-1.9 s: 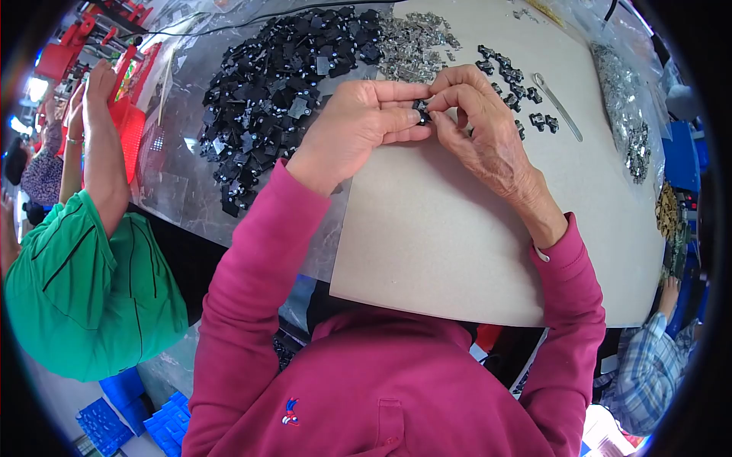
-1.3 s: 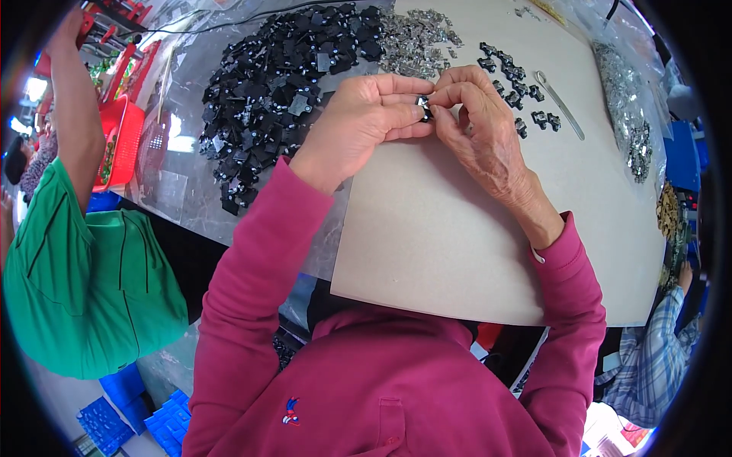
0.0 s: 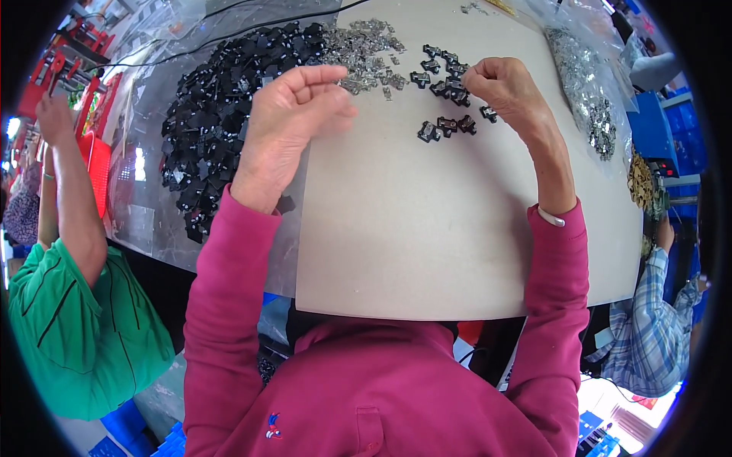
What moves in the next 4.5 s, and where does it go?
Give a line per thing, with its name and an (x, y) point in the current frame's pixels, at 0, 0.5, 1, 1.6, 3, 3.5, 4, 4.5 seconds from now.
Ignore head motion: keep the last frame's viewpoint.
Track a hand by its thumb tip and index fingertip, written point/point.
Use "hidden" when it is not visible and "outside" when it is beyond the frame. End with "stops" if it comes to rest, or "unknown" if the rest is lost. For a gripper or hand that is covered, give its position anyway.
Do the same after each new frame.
small black plastic piece: hidden hidden (274, 115) (280, 105) (358, 103) (353, 101) hidden hidden
small silver metal clip: hidden hidden (389, 110) (381, 101) (362, 101) (358, 99) hidden hidden
left hand: (344, 93)/(342, 75) (286, 82)/(289, 73) (265, 120)/(269, 103) (277, 111)/(284, 92) (354, 111)/(361, 92) (348, 100)/(351, 88) (279, 68)/(283, 57) (269, 72)/(284, 57)
right hand: (473, 80)/(472, 88) (420, 79)/(417, 78) (398, 97)/(400, 92) (394, 99)/(395, 95) (372, 103)/(381, 101) (372, 98)/(375, 108) (419, 112)/(429, 116) (393, 86)/(395, 83)

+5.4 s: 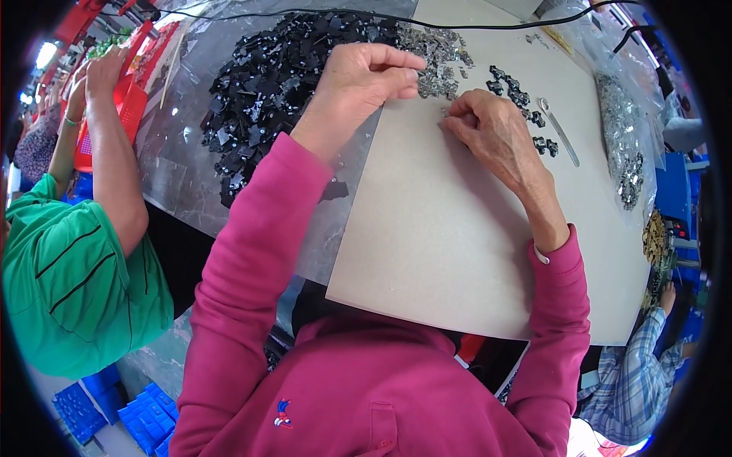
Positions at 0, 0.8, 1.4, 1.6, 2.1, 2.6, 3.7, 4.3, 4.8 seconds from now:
small black plastic piece: hidden (426, 93) (430, 86) (433, 87) (436, 100) (438, 98) (441, 101) (442, 96) (477, 77)
small silver metal clip: (445, 112) (440, 98) (443, 93) (444, 91) (446, 86) (444, 95) (444, 101) (445, 96) (479, 77)
left hand: (414, 73)/(419, 67) (421, 90)/(424, 65) (430, 90)/(434, 69) (428, 87)/(432, 69) (437, 104)/(440, 91) (440, 107)/(440, 89) (441, 105)/(444, 93) (434, 92)/(436, 82) (436, 88)/(435, 78)
right hand: (457, 119)/(461, 114) (449, 105)/(450, 112) (456, 93)/(446, 97) (452, 93)/(447, 97) (455, 91)/(450, 94) (456, 105)/(456, 96) (460, 113)/(458, 108) (458, 95)/(454, 98) (496, 82)/(491, 89)

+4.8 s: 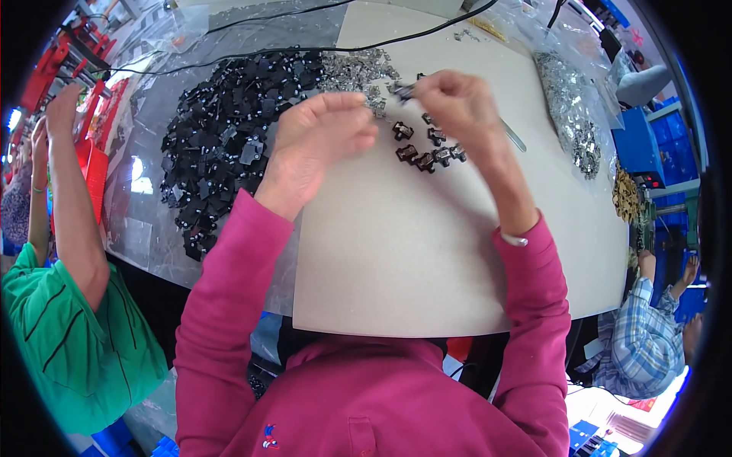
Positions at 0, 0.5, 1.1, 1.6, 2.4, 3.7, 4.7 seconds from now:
small black plastic piece: (403, 91) (431, 95) hidden hidden hidden hidden hidden
small black plastic piece: hidden hidden hidden hidden (331, 108) (352, 118) (357, 118)
small silver metal clip: (404, 91) (432, 95) hidden hidden hidden hidden hidden
small silver metal clip: hidden hidden (381, 111) (367, 133) (365, 129) (366, 125) (362, 118)
left hand: (361, 113)/(361, 102) (342, 98)/(343, 89) (278, 81)/(281, 72) (288, 110)/(292, 100) (324, 95)/(329, 89) (345, 118)/(353, 106) (351, 119)/(355, 105)
right hand: (421, 92)/(419, 100) (444, 95)/(451, 106) (397, 106)/(398, 104) (391, 124)/(399, 121) (376, 133)/(379, 124) (375, 127)/(377, 124) (374, 122)/(377, 116)

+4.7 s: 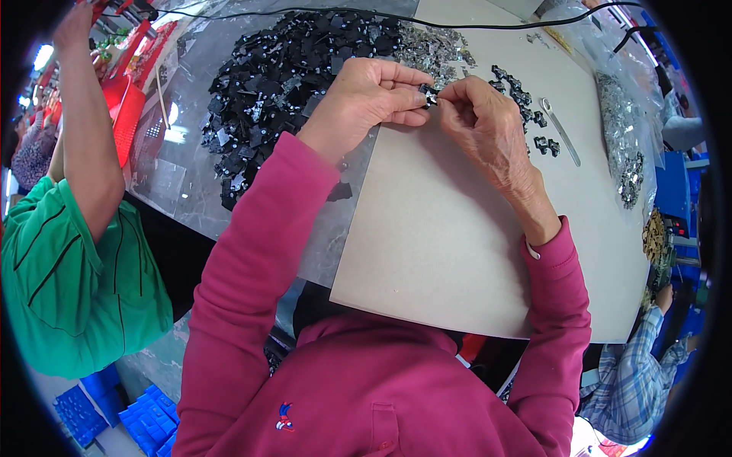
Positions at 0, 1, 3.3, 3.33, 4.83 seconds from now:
small black plastic piece: (429, 95) (430, 95) (451, 107) (464, 103) hidden
small silver metal clip: (433, 96) (432, 95) (452, 107) (465, 104) hidden
left hand: (423, 95)/(426, 82) (425, 101)/(431, 85) (435, 103)/(434, 95) (430, 95)/(429, 86) (368, 57)/(374, 51)
right hand: (447, 103)/(451, 97) (447, 102)/(451, 99) (468, 102)/(471, 111) (478, 99)/(480, 110) (439, 71)/(437, 66)

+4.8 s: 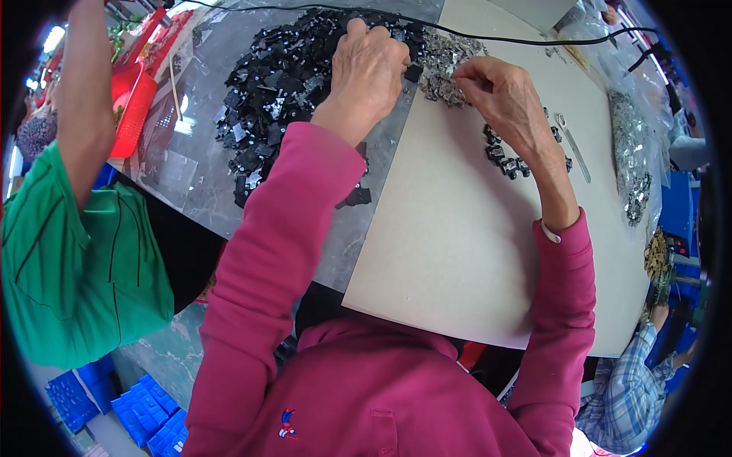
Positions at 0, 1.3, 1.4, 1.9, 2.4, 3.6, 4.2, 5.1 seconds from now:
left hand: (394, 63)/(400, 57) (430, 68)/(427, 64) (430, 58)/(429, 56) (440, 68)/(447, 63) (440, 66)/(444, 62) (433, 62)/(440, 67) (438, 63)/(438, 61) (438, 68)/(440, 66)
right hand: (464, 83)/(462, 77) (442, 57)/(440, 62) (447, 56)/(441, 61) (462, 63)/(459, 71) (459, 68)/(466, 71) (458, 81)/(457, 76) (461, 77)/(461, 74) (463, 70)/(461, 67)

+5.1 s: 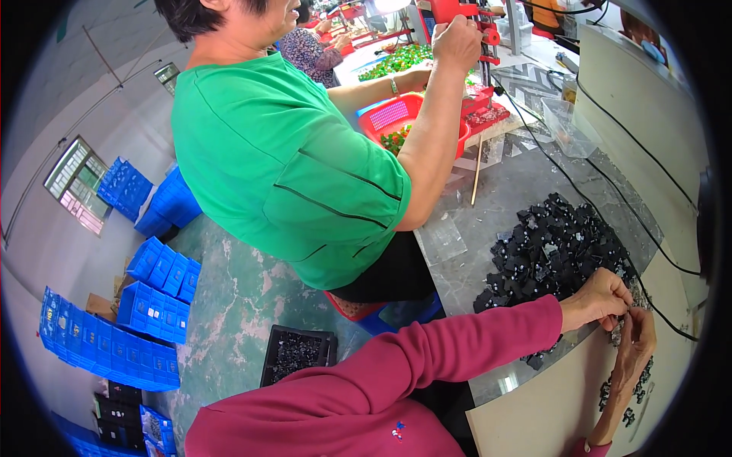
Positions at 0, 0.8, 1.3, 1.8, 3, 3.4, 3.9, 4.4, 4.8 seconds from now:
left hand: (623, 308)/(624, 306) (616, 296)/(623, 286) (616, 303)/(623, 291) (617, 307)/(624, 295) (618, 314)/(625, 305) (615, 316)/(622, 309) (615, 314)/(621, 306) (619, 311)/(627, 289) (621, 312)/(629, 288)

